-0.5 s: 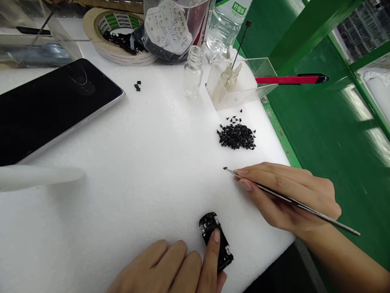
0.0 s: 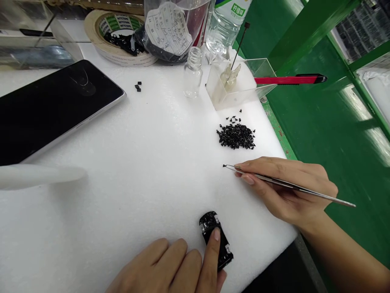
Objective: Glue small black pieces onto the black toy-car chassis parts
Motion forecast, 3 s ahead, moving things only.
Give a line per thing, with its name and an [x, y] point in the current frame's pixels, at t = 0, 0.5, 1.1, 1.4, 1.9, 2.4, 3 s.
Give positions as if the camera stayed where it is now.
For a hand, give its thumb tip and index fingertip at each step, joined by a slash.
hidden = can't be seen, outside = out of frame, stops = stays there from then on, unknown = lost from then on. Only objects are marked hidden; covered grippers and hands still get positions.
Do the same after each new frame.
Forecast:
metal tweezers: [290, 186] [298, 218] [273, 263] [271, 264] [274, 260] [282, 253] [275, 207]
black toy-car chassis: hidden [218, 239] [221, 239] [220, 240] [219, 240] [224, 250] [224, 249]
tiny black plastic piece: [225, 165] [225, 193] [214, 215] [213, 217] [213, 214] hidden hidden
right hand: [246, 177]/[241, 168] [250, 201]/[243, 196] [240, 233]/[231, 233] [244, 225]/[230, 228] [238, 228]/[230, 225] [251, 231]/[244, 228] [223, 202]/[219, 189]

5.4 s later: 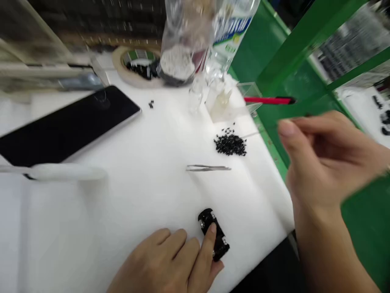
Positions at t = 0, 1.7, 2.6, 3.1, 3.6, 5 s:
white squeeze glue bottle: [70, 172] hidden [69, 169] [278, 204] [295, 190] [285, 125]
black toy-car chassis: hidden hidden hidden [33, 253] [212, 228] [214, 231]
long needle with black head: [274, 128] hidden hidden [228, 80] stops

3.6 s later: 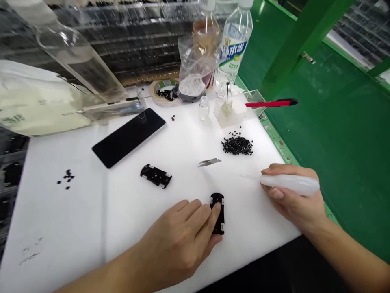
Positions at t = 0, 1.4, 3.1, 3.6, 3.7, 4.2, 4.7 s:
metal tweezers: [210, 162] [210, 162] [275, 159] [274, 161] [272, 170] [268, 175] [268, 187]
white squeeze glue bottle: [294, 185] [245, 127] [169, 134] stops
tiny black plastic piece: hidden hidden hidden [234, 153] [230, 160] [224, 171] [224, 171]
right hand: [269, 185]/[257, 176] [218, 135]/[217, 112] [249, 158]/[244, 151] [250, 162]/[244, 153] [246, 171]/[238, 162] [244, 178]/[237, 169] [242, 183]/[232, 173]

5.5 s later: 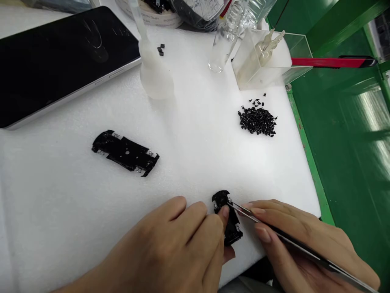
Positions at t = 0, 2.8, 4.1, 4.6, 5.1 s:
metal tweezers: [302, 247] [332, 192] [227, 140] stops
left hand: [224, 237]/[225, 227] [224, 244]/[230, 228] [229, 244]/[231, 228] [236, 247]/[237, 228] [231, 242]/[233, 225]
right hand: [258, 221]/[256, 216] [276, 184]/[271, 168] unknown

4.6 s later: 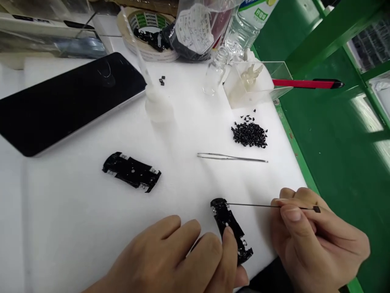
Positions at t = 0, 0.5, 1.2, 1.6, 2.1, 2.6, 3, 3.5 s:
white squeeze glue bottle: [158, 106] [158, 106] [158, 106] [158, 106] [158, 106] [158, 106] [286, 97] hidden
black toy-car chassis: [232, 231] [231, 232] [223, 230] [224, 243] hidden hidden hidden outside
black toy-car chassis: [132, 172] [132, 172] [132, 172] [132, 172] [204, 212] [220, 232] stops
long needle with black head: [273, 206] [279, 205] [295, 29] [258, 53] stops
left hand: [235, 258]/[235, 239] [230, 254]/[231, 236] [224, 265]/[226, 248] [201, 238]/[199, 214] [199, 239]/[213, 221] [217, 261]/[222, 237] [225, 274]/[224, 239] [219, 264]/[227, 238]
right hand: [275, 206]/[285, 202] [284, 203]/[294, 203] outside/[293, 27] [273, 124]/[279, 111] unknown

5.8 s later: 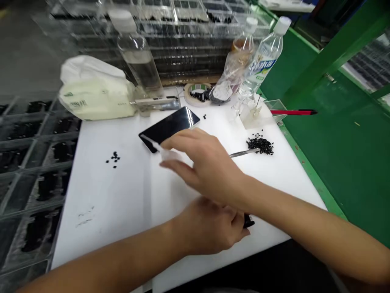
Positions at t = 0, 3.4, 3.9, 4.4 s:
metal tweezers: [244, 152] [307, 175] [306, 172] [318, 180]
white squeeze glue bottle: [174, 156] hidden hidden [186, 143]
right hand: [171, 167]/[173, 163] [277, 168]/[274, 160] [275, 167]/[273, 158] [277, 174]/[276, 164]

